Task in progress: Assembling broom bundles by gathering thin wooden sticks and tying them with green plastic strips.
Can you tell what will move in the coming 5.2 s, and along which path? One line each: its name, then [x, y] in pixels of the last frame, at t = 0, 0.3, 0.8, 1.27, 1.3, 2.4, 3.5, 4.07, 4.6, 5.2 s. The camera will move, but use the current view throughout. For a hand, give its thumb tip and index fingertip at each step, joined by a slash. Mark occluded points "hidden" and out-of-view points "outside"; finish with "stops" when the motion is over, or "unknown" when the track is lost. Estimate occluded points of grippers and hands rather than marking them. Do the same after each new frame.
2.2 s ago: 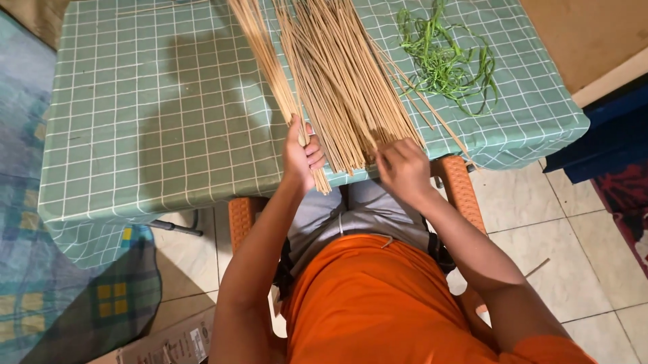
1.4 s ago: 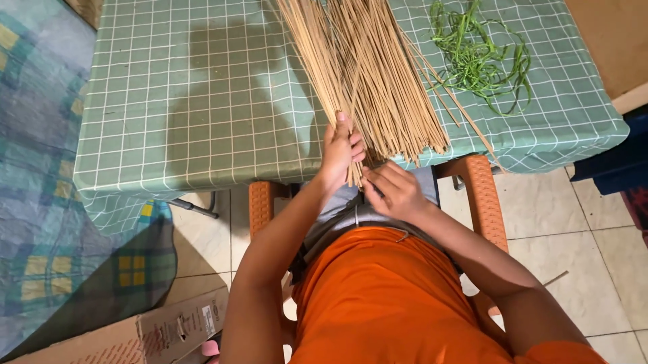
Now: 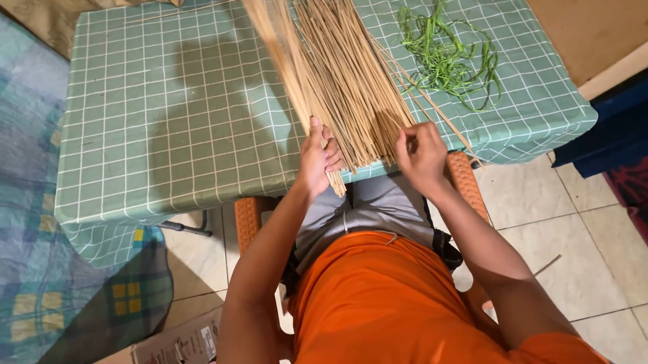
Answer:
bundle of thin wooden sticks: [297, 81] [286, 82] [299, 84] [278, 87] [277, 87] [284, 93] [275, 98] [315, 87] [326, 76] [365, 54]
left hand: [310, 119]/[326, 138] [319, 118]/[334, 133] [325, 124]/[333, 148] [305, 117]/[315, 139] [306, 118]/[316, 138] [312, 115]/[333, 133] [308, 119]/[314, 145] [306, 132]/[341, 155] [318, 129]/[344, 160] [359, 144]/[346, 131]
right hand: [403, 132]/[404, 134] [350, 187]/[353, 189] [343, 198]/[350, 197] [376, 179]/[376, 158] [378, 177]/[378, 158] [361, 186]/[360, 189] [346, 209]/[339, 175] [342, 197]/[338, 164] [364, 148]/[376, 125] [343, 75]/[333, 69]

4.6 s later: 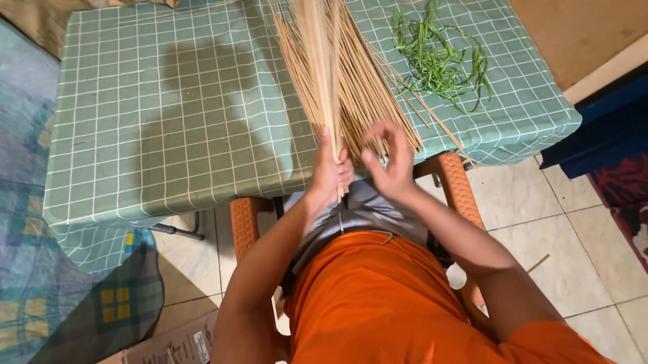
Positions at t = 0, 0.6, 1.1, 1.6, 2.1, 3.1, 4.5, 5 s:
bundle of thin wooden sticks: [325, 76] [364, 54] [298, 59] [255, 77] [250, 95] [285, 84] [297, 88] [294, 89]
left hand: [317, 128]/[342, 159] [358, 143]/[345, 131] [329, 69]/[329, 64] [262, 58]/[283, 90] [312, 90]/[318, 105] [327, 115]/[340, 136] [304, 111]/[323, 131] [288, 113]/[316, 128]
right hand: [363, 148]/[374, 125] [342, 75]/[333, 69] [328, 109]/[322, 91] [339, 147]/[339, 139] [360, 144]/[373, 140] [342, 177]/[352, 179] [353, 184]/[357, 188] [340, 196]/[337, 194]

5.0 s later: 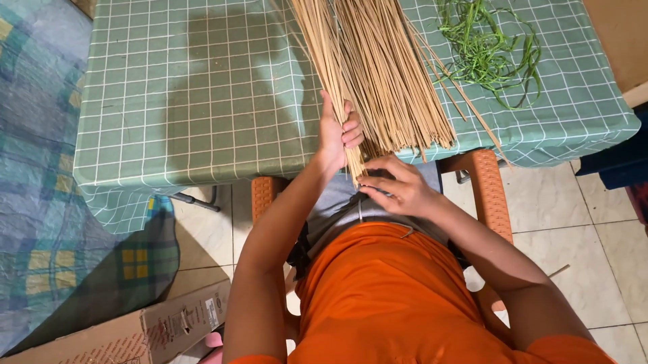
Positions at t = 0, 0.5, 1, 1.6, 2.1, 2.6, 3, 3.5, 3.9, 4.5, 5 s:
bundle of thin wooden sticks: [328, 69] [336, 71] [332, 66] [325, 62] [342, 69] [336, 67] [337, 66] [311, 62] [318, 59] [318, 64] [339, 71]
left hand: [317, 94]/[345, 112] [336, 96]/[355, 115] [331, 90]/[352, 111] [332, 88]/[346, 110] [368, 98]/[363, 113] [367, 108]/[357, 117] [362, 99]/[357, 116] [330, 84]/[339, 109] [337, 85]/[341, 109] [338, 84]/[343, 110] [352, 95]/[368, 112]
right hand: [365, 187]/[361, 184] [370, 183]/[364, 173] [372, 176]/[374, 160] [435, 121]/[435, 118] [380, 174]/[382, 182] [360, 181]/[362, 179] [359, 187]/[360, 180] [426, 121]/[447, 96] [442, 120]/[444, 123] [441, 116]/[442, 118] [387, 172]/[388, 176]

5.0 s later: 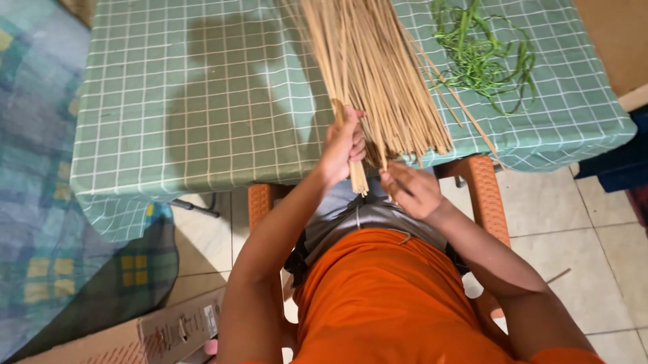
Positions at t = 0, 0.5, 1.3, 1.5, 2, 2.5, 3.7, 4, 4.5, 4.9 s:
bundle of thin wooden sticks: [334, 79] [320, 78] [320, 78] [322, 79] [329, 75] [327, 79] [341, 80] [352, 79] [326, 69] [322, 66]
left hand: [347, 103]/[364, 119] [341, 95]/[354, 114] [338, 99]/[346, 119] [339, 96]/[348, 118] [347, 101]/[355, 116] [350, 102]/[354, 122] [357, 105]/[364, 134] [344, 111]/[370, 133] [320, 101]/[347, 125] [319, 99]/[345, 123]
right hand: [383, 178]/[384, 182] [352, 202]/[354, 182] [396, 159]/[381, 153] [389, 157]/[381, 155] [397, 171]/[399, 170] [359, 189]/[363, 193] [358, 189]/[368, 170] [360, 198]/[367, 180] [394, 156]/[396, 148] [422, 137]/[422, 136]

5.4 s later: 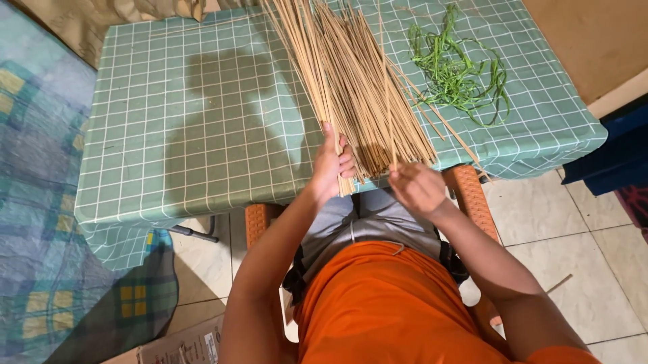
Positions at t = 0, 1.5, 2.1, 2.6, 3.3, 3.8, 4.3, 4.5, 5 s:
left hand: [322, 124]/[342, 145] [344, 130]/[347, 152] [337, 127]/[333, 147] [338, 128]/[334, 147] [341, 126]/[345, 145] [345, 130]/[350, 151] [336, 122]/[338, 145] stops
right hand: [393, 173]/[394, 177] [352, 201]/[355, 189] [408, 144]/[408, 140] [397, 160]/[397, 160] [359, 199]/[361, 200] [352, 201]/[356, 187] [363, 188]/[366, 177] [401, 144]/[411, 136] [405, 133]/[408, 129]

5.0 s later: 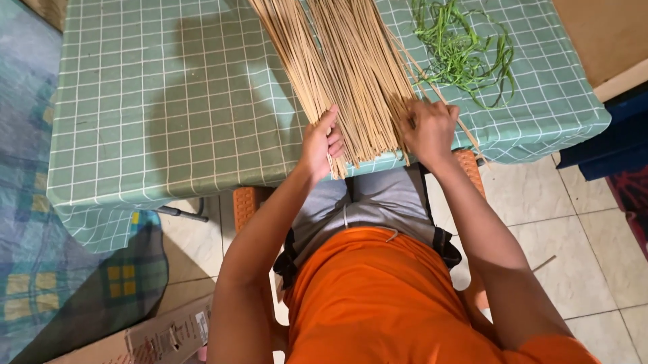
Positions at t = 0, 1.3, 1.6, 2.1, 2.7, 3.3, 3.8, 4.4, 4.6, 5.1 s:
bundle of thin wooden sticks: [307, 77] [296, 77] [297, 73] [300, 74] [294, 80] [274, 69] [269, 54] [256, 104] [271, 105] [264, 116]
left hand: [332, 104]/[330, 126] [320, 103]/[329, 132] [322, 99]/[325, 132] [326, 100]/[331, 129] [319, 98]/[326, 123] [342, 92]/[348, 124] [345, 81]/[346, 115] [368, 109]/[379, 119] [355, 105]/[366, 103] [346, 120]/[355, 121]
right hand: [404, 115]/[407, 112] [356, 185]/[356, 160] [400, 136]/[413, 122] [417, 126]/[418, 128] [351, 188]/[350, 174] [367, 152]/[375, 129] [351, 129]/[365, 114] [377, 141]/[386, 118] [388, 143]/[383, 118] [468, 87]/[469, 89]

